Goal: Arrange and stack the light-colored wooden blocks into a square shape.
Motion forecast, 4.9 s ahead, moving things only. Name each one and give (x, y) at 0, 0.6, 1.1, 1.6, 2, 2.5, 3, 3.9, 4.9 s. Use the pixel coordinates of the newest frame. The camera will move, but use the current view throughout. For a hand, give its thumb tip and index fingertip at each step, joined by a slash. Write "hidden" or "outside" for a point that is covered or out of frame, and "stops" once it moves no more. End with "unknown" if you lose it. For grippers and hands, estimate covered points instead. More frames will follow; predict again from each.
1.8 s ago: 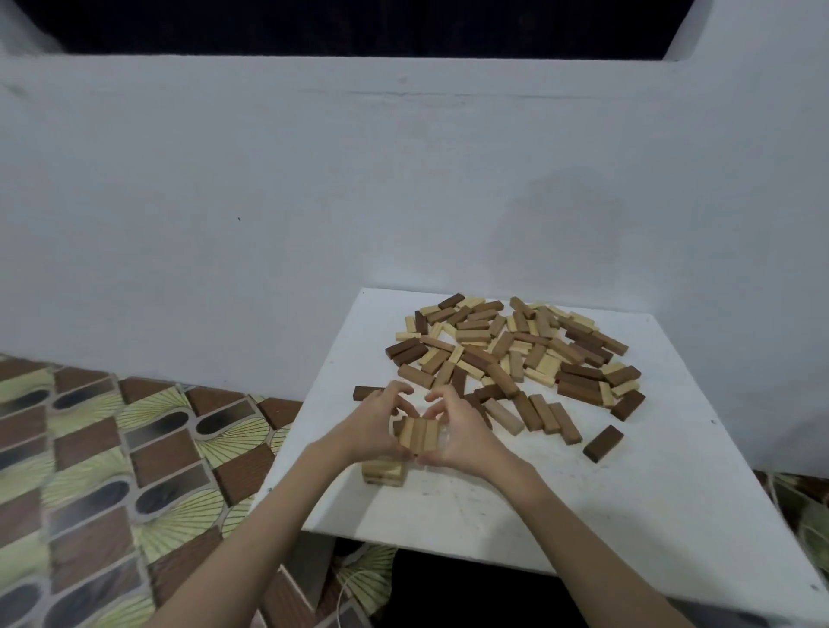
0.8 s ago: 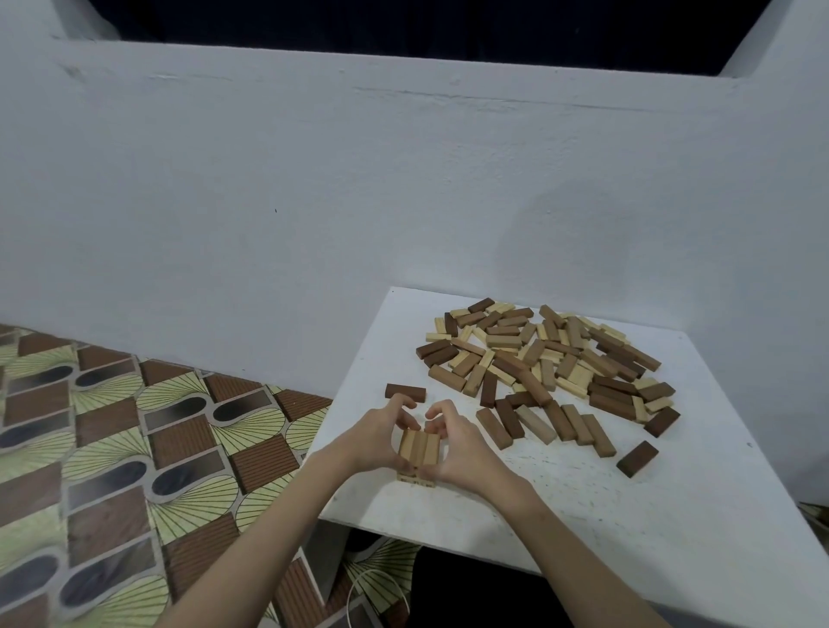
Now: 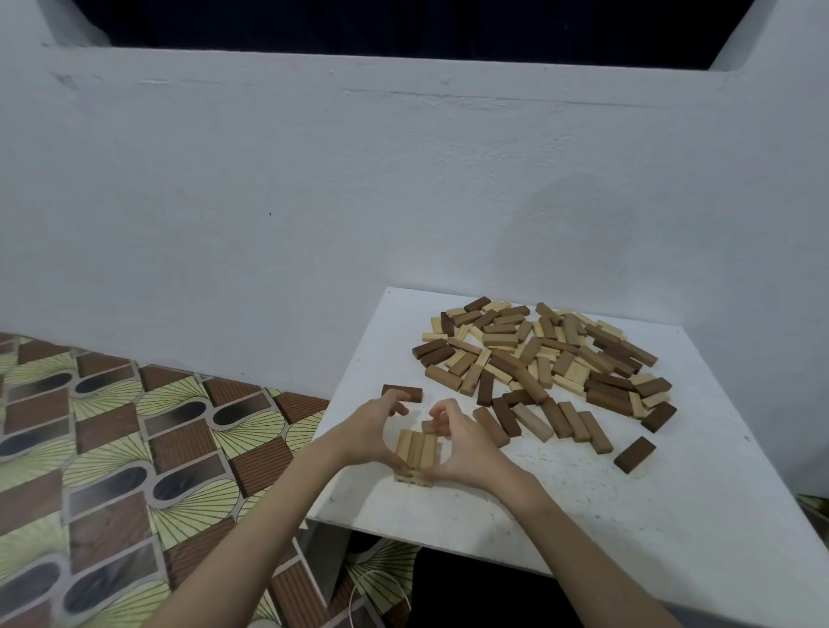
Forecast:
dark brown wooden block: (635, 454) (635, 454) (635, 454) (635, 454) (635, 454) (635, 454) (635, 454) (646, 469) (714, 470)
dark brown wooden block: (659, 417) (659, 417) (659, 417) (659, 417) (659, 417) (659, 417) (659, 417) (659, 417) (668, 398)
medium brown wooden block: (596, 431) (596, 431) (596, 431) (596, 431) (596, 431) (596, 431) (583, 438) (566, 448) (570, 434)
left hand: (412, 470)/(413, 396) (417, 480)/(417, 403) (417, 480)/(417, 402) (413, 479)/(413, 400) (416, 478)/(418, 399) (435, 463)/(426, 394) (514, 420)/(513, 410) (597, 422)/(591, 422) (635, 448)/(636, 426)
right hand: (408, 473)/(428, 416) (409, 479)/(424, 415) (408, 479)/(425, 414) (405, 480)/(422, 410) (406, 477)/(422, 406) (429, 469)/(440, 397) (546, 446)/(544, 425) (642, 460)/(651, 434) (650, 428)/(648, 423)

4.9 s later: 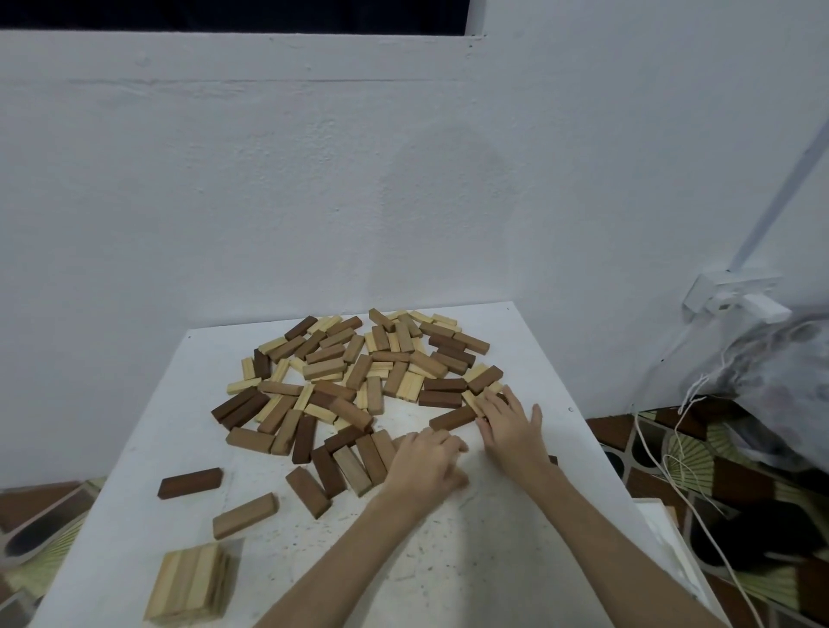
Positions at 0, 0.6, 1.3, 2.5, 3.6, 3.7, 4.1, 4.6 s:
row of three light wooden blocks: hidden (464, 461) (460, 485) (470, 481) (364, 524) stops
dark brown wooden block: (497, 390) (506, 417) stops
left hand: (466, 464)/(467, 435) (445, 469)/(449, 448) (437, 491)/(454, 434) (451, 487)/(459, 455) (352, 551)/(354, 484) (351, 557)/(350, 487) (354, 556)/(337, 492) (354, 554)/(335, 498)
right hand: (485, 427)/(485, 420) (481, 456)/(483, 468) (441, 516)/(472, 431) (468, 512)/(488, 444) (360, 563)/(380, 491) (356, 565)/(380, 487) (380, 546)/(384, 492) (394, 534)/(392, 492)

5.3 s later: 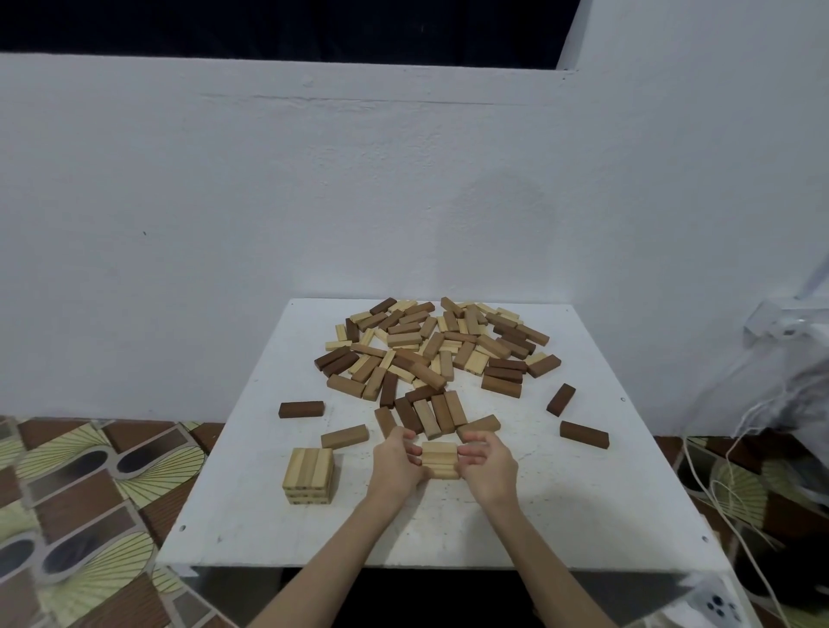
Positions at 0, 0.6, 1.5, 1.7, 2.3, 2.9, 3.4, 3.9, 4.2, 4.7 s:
row of three light wooden blocks: (440, 460) (440, 460) (440, 461) (440, 461) (440, 461) (428, 444) (344, 429) (307, 457) (304, 462) (306, 464)
left hand: (432, 470)/(416, 436) (428, 469)/(415, 440) (427, 472)/(417, 442) (426, 471)/(416, 441) (424, 473)/(416, 443) (406, 456)/(401, 429) (330, 447)/(320, 412) (290, 474)/(281, 438) (287, 480)/(279, 443) (289, 485)/(281, 447)
right hand: (464, 466)/(462, 441) (459, 467)/(464, 444) (457, 468)/(463, 447) (458, 468)/(463, 446) (455, 470)/(462, 449) (443, 454)/(453, 430) (360, 440)/(373, 416) (322, 469)/(335, 443) stops

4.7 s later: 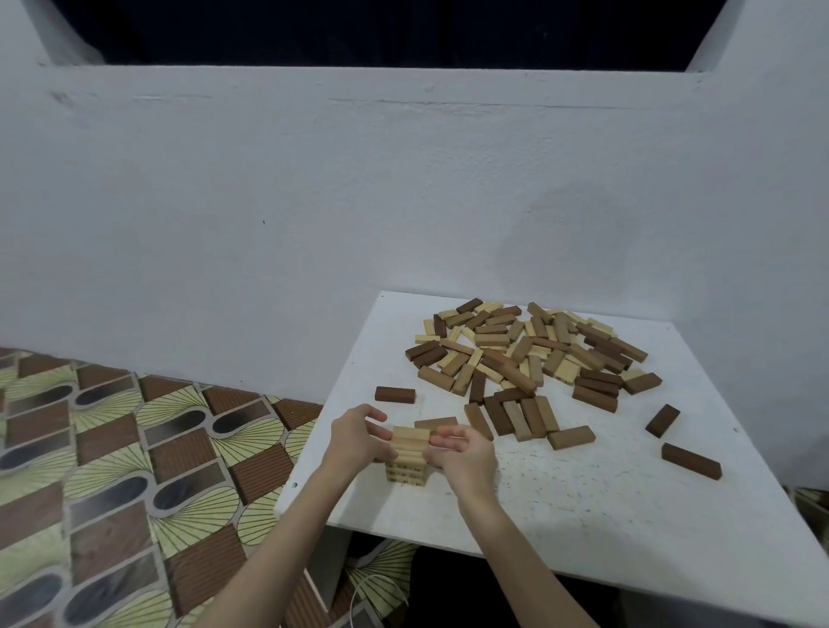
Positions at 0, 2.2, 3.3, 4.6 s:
left hand: (391, 461)/(384, 425) (383, 430)/(368, 398) (401, 476)/(414, 395) (386, 376)/(376, 410)
right hand: (423, 455)/(435, 434) (419, 472)/(449, 405) (411, 478)/(414, 383) (434, 410)/(450, 415)

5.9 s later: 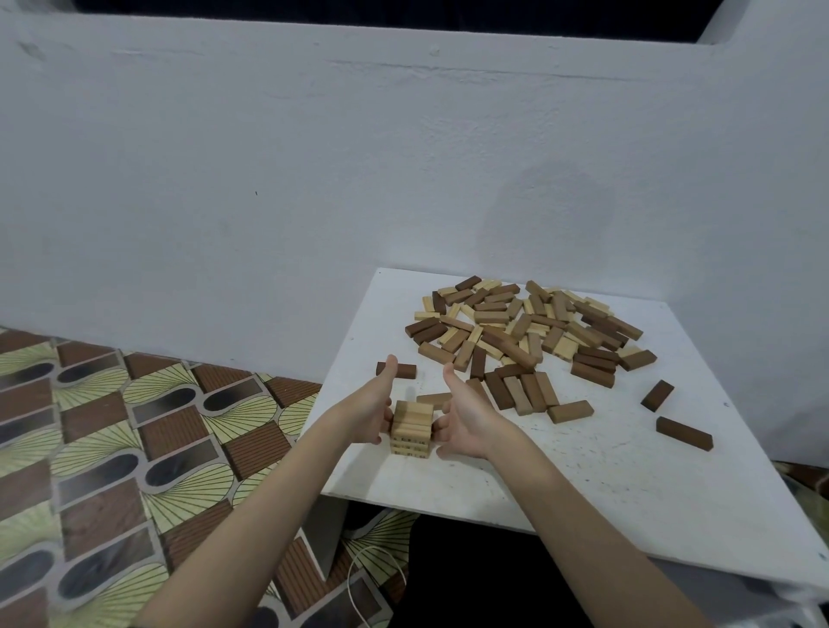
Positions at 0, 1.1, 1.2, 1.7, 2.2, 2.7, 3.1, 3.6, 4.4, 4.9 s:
row of three light wooden blocks: hidden (568, 347) (568, 347) (568, 347) (572, 342) (565, 357) (566, 367) (572, 395) (558, 428) (540, 429)
medium brown wooden block: (571, 412) (578, 408) (581, 409) (595, 416) (607, 421) stops
left hand: (398, 354)/(384, 395) (535, 386)/(535, 366) (548, 384)/(546, 360) (537, 368)/(521, 355) (515, 352)/(517, 347) (513, 350)/(511, 348) (540, 344)/(529, 343) (543, 408)/(537, 404) (551, 439)/(531, 410) (535, 447)/(519, 416)
right hand: (446, 366)/(443, 408) (546, 409)/(531, 418) (556, 409)/(540, 414) (587, 401)/(580, 393) (566, 364)/(560, 335) (572, 382)/(556, 357) (574, 392)/(556, 372) (591, 423)/(562, 400) (590, 457)/(559, 424) (570, 461)/(539, 425)

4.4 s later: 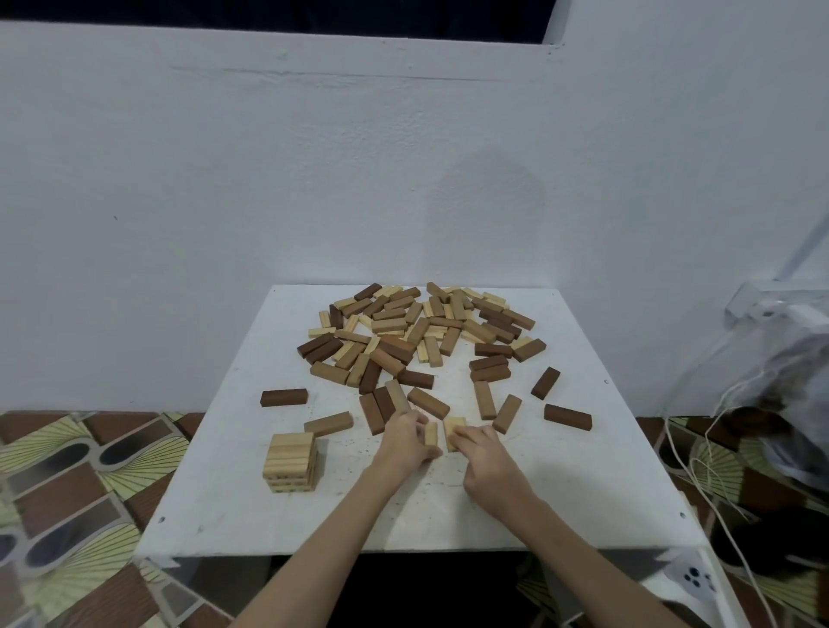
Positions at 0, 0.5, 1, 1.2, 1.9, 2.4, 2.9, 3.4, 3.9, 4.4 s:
row of three light wooden blocks: (448, 434) (431, 438) (422, 442) stops
left hand: (442, 446)/(424, 419) (427, 457)/(412, 426) (416, 463)/(404, 418) (420, 466)/(409, 410) stops
right hand: (478, 459)/(450, 430) (458, 467)/(430, 434) (455, 464)/(423, 425) (447, 451)/(428, 400) (422, 463)/(414, 398) (418, 464)/(411, 394) (425, 469)/(422, 393) stops

